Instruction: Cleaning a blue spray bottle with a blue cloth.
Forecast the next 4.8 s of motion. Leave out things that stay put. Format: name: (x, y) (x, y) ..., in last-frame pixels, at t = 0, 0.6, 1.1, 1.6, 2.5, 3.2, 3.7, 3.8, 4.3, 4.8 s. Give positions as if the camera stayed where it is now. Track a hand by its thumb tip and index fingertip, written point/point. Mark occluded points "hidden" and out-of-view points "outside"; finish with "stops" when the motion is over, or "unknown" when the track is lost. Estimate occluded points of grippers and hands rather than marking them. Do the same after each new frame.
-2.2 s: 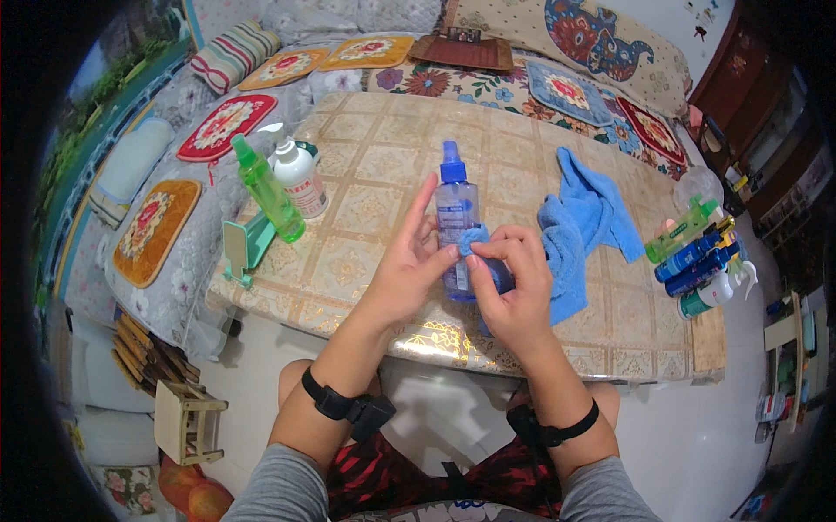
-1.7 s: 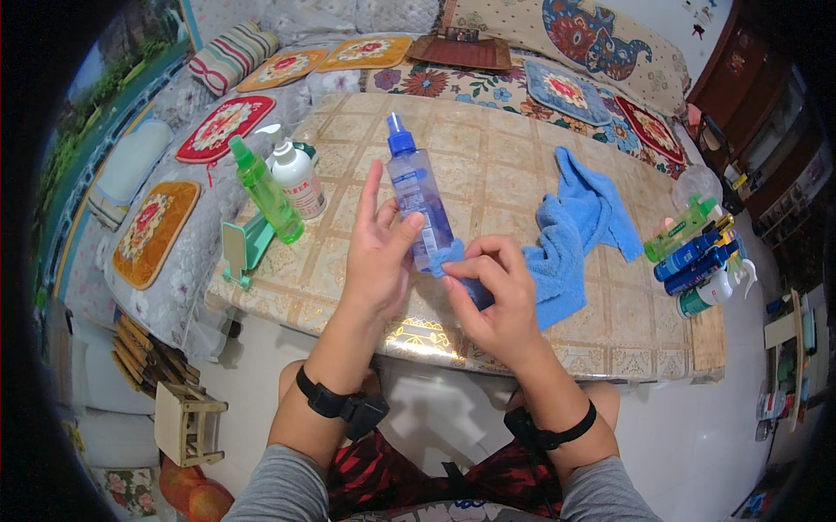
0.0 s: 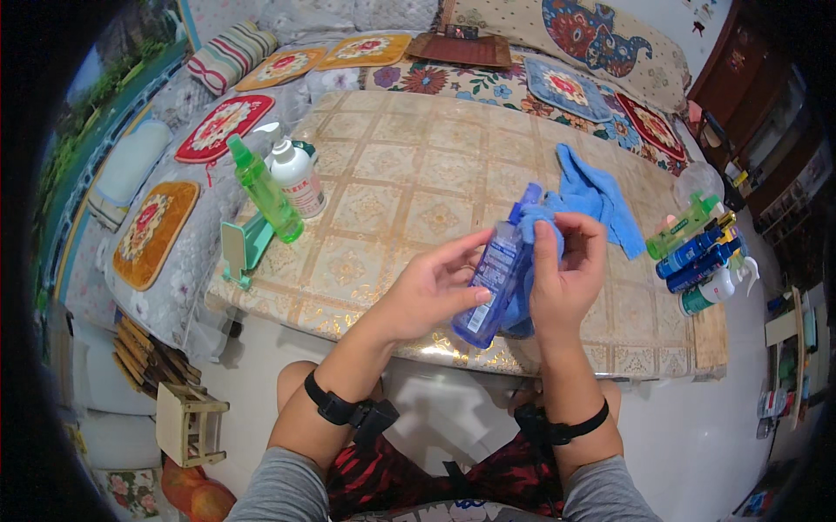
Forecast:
translucent blue spray bottle: (496, 271) (483, 251) (481, 251) (447, 215) (459, 214) (481, 249) (490, 258) (491, 258) (480, 252) (445, 210)
left hand: (487, 291)/(489, 226) (479, 270)/(472, 209) (482, 275)/(474, 208) (446, 234)/(435, 189) (444, 229)/(444, 188) (477, 293)/(478, 214) (487, 305)/(488, 224) (487, 305)/(489, 225) (478, 291)/(477, 214) (448, 243)/(435, 185)
right hand: (530, 224)/(548, 216) (507, 235)/(506, 208) (498, 240)/(505, 210) (472, 257)/(473, 234) (475, 262)/(482, 249) (501, 247)/(505, 204) (519, 234)/(529, 206) (519, 231)/(529, 212) (508, 239)/(513, 211) (477, 270)/(463, 237)

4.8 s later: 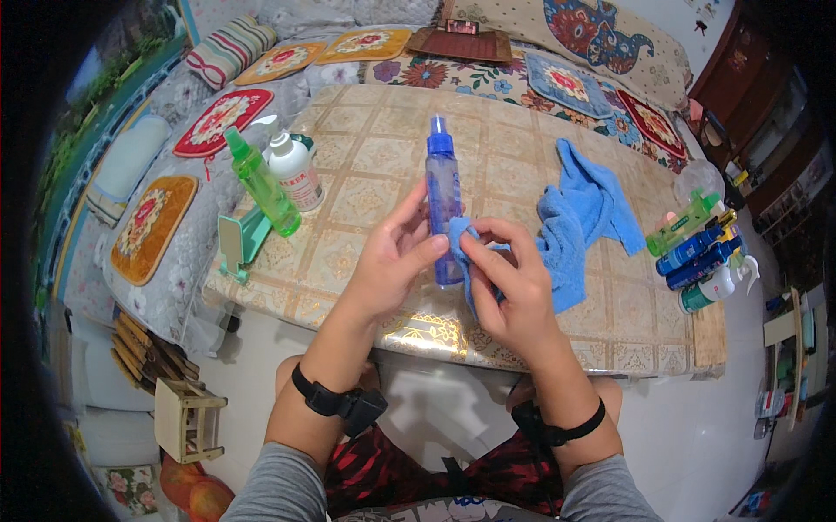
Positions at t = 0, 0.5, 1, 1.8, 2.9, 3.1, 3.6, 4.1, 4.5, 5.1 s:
translucent blue spray bottle: (444, 204) (465, 218) (483, 252) (457, 221) (480, 235) (496, 250) (502, 261) (491, 242) (463, 213) (465, 205)
blue cloth: (572, 222) (572, 218) (578, 206) (573, 221) (578, 216) (581, 203) (582, 199) (577, 208) (572, 220) (571, 223)
left hand: (447, 236)/(434, 178) (460, 249)/(453, 187) (486, 298)/(484, 215) (464, 237)/(441, 183) (471, 238)/(463, 193) (487, 265)/(483, 205) (497, 290)/(496, 216) (486, 268)/(478, 198) (463, 236)/(443, 176) (445, 216)/(443, 187)
right hand: (477, 264)/(462, 231) (486, 254)/(475, 223) (519, 232)/(513, 201) (484, 255)/(470, 225) (493, 243)/(491, 216) (522, 229)/(522, 205) (541, 223)/(543, 203) (511, 235)/(519, 220) (477, 259)/(480, 240) (462, 276)/(466, 258)

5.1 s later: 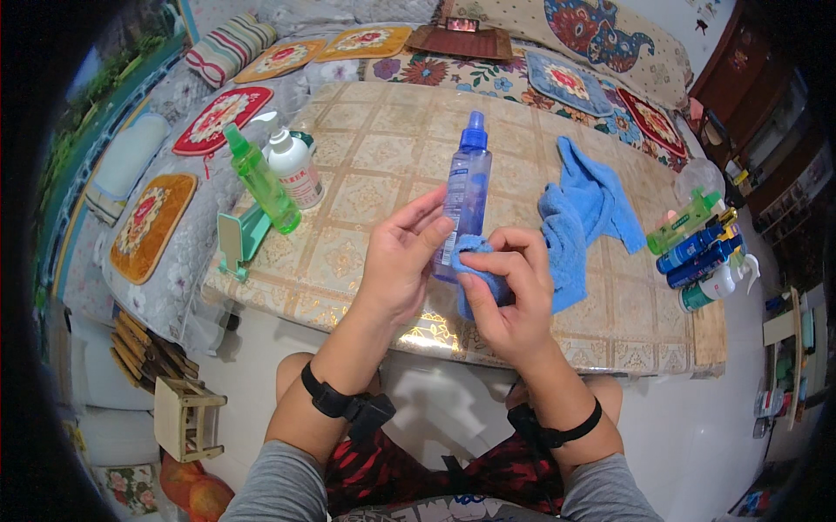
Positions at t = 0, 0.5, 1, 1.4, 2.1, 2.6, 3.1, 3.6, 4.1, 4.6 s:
translucent blue spray bottle: (465, 202) (495, 236) (498, 254) (502, 258) (499, 254) (488, 237) (452, 196) (459, 201) (502, 247) (499, 253)
blue cloth: (572, 221) (578, 207) (579, 204) (582, 200) (582, 200) (580, 210) (572, 220) (573, 218) (583, 202) (583, 200)
left hand: (445, 213)/(443, 184) (483, 268)/(484, 210) (487, 297)/(492, 231) (485, 300)/(496, 238) (484, 294)/(498, 230) (480, 277)/(488, 217) (452, 228)/(449, 185) (457, 229)/(444, 176) (493, 292)/(496, 215) (494, 298)/(500, 218)
right hand: (462, 273)/(466, 255) (501, 243)/(537, 219) (515, 232)/(538, 223) (527, 226)/(543, 218) (527, 224)/(540, 215) (503, 242)/(517, 225) (468, 266)/(473, 247) (483, 258)/(484, 240) (526, 232)/(531, 218) (524, 229)/(531, 214)

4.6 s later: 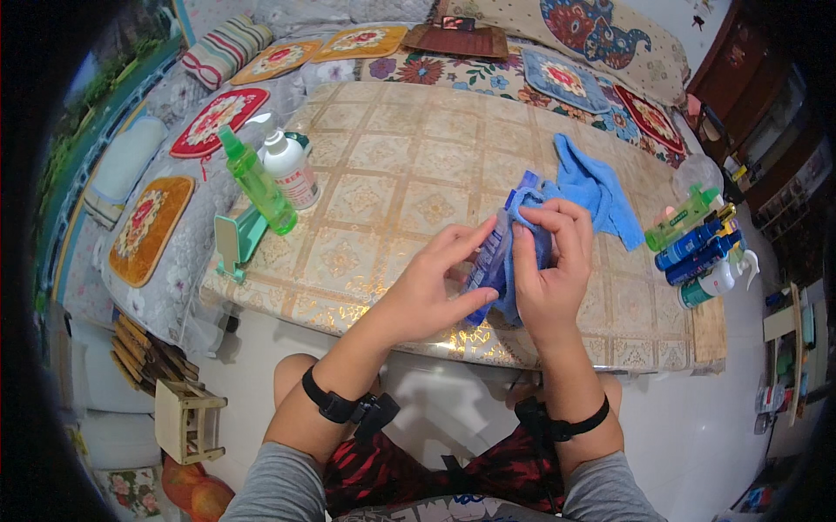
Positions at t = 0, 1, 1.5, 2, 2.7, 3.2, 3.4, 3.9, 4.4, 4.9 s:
translucent blue spray bottle: (495, 252) (443, 197) (471, 215) (498, 244) (500, 260) (496, 251) (495, 249) (473, 223) (445, 200) (435, 195)
blue cloth: (579, 197) (570, 217) (574, 212) (581, 200) (580, 196) (581, 198) (580, 199) (574, 211) (571, 215) (567, 217)
left hand: (491, 297)/(495, 216) (449, 219)/(422, 172) (466, 243)/(454, 186) (490, 282)/(490, 208) (487, 299)/(495, 230) (487, 292)/(489, 219) (485, 291)/(488, 219) (470, 253)/(459, 189) (447, 228)/(426, 177) (437, 216)/(419, 174)
right hand: (520, 227)/(527, 212) (471, 262)/(476, 243) (487, 244)/(491, 229) (516, 228)/(525, 214) (527, 223)/(535, 210) (518, 226)/(527, 212) (516, 226)/(525, 212) (488, 244)/(495, 226) (470, 256)/(474, 239) (466, 264)/(466, 245)

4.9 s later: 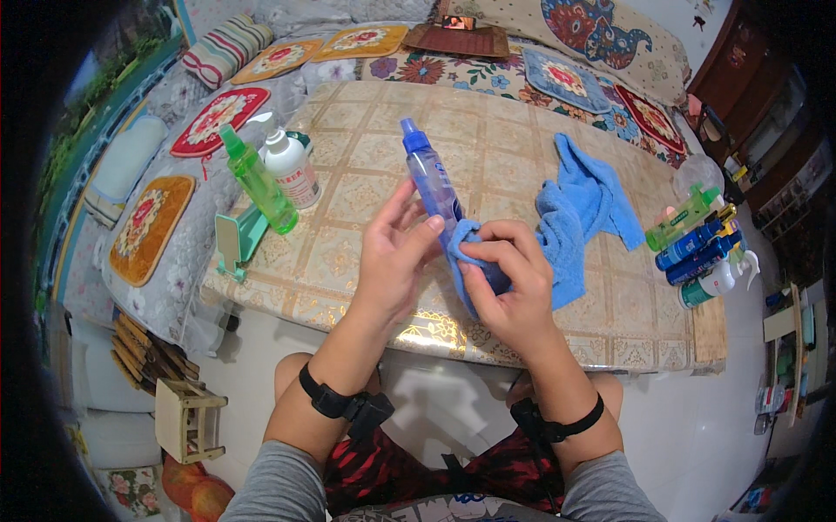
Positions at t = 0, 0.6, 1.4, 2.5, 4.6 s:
translucent blue spray bottle: (436, 194) (491, 241) (493, 255) (438, 195) (494, 245)
blue cloth: (568, 217) (577, 205) (579, 199) (581, 232) (591, 208)
left hand: (438, 215)/(420, 174) (482, 274)/(481, 207) (489, 279)/(490, 223) (429, 198)/(435, 178) (480, 247)/(489, 213)
right hand: (467, 263)/(467, 244) (506, 233)/(512, 220) (520, 227)/(527, 208) (467, 280)/(460, 255) (525, 232)/(529, 188)

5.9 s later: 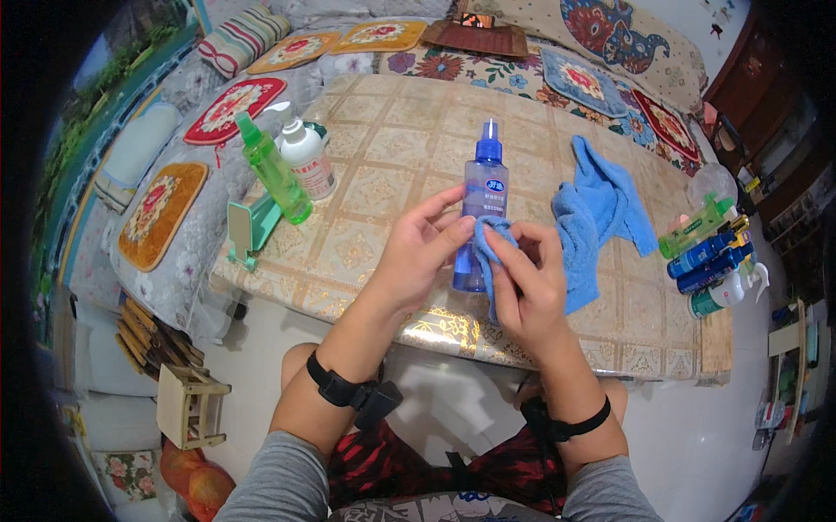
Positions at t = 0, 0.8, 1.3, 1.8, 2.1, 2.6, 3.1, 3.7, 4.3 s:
translucent blue spray bottle: (482, 211) (507, 274) (513, 276) (512, 274) (509, 261) (499, 238) (477, 212) (461, 198) (488, 218)
blue cloth: (585, 217) (594, 198) (597, 196) (597, 196) (597, 200) (589, 211) (587, 215) (581, 222) (586, 217)
left hand: (467, 218)/(466, 184) (502, 288)/(510, 245) (508, 292)/(516, 247) (509, 288)/(515, 244) (507, 276)/(511, 234) (496, 249)/(493, 208) (476, 220)/(465, 189) (464, 208)/(451, 185) (477, 228)/(473, 195)
right hand: (493, 259)/(483, 225) (544, 230)/(541, 201) (554, 221)/(570, 199) (551, 222)/(561, 209) (538, 227)/(549, 213) (517, 242)/(524, 223) (506, 260)/(503, 234) (485, 277)/(476, 255) (505, 254)/(503, 233)

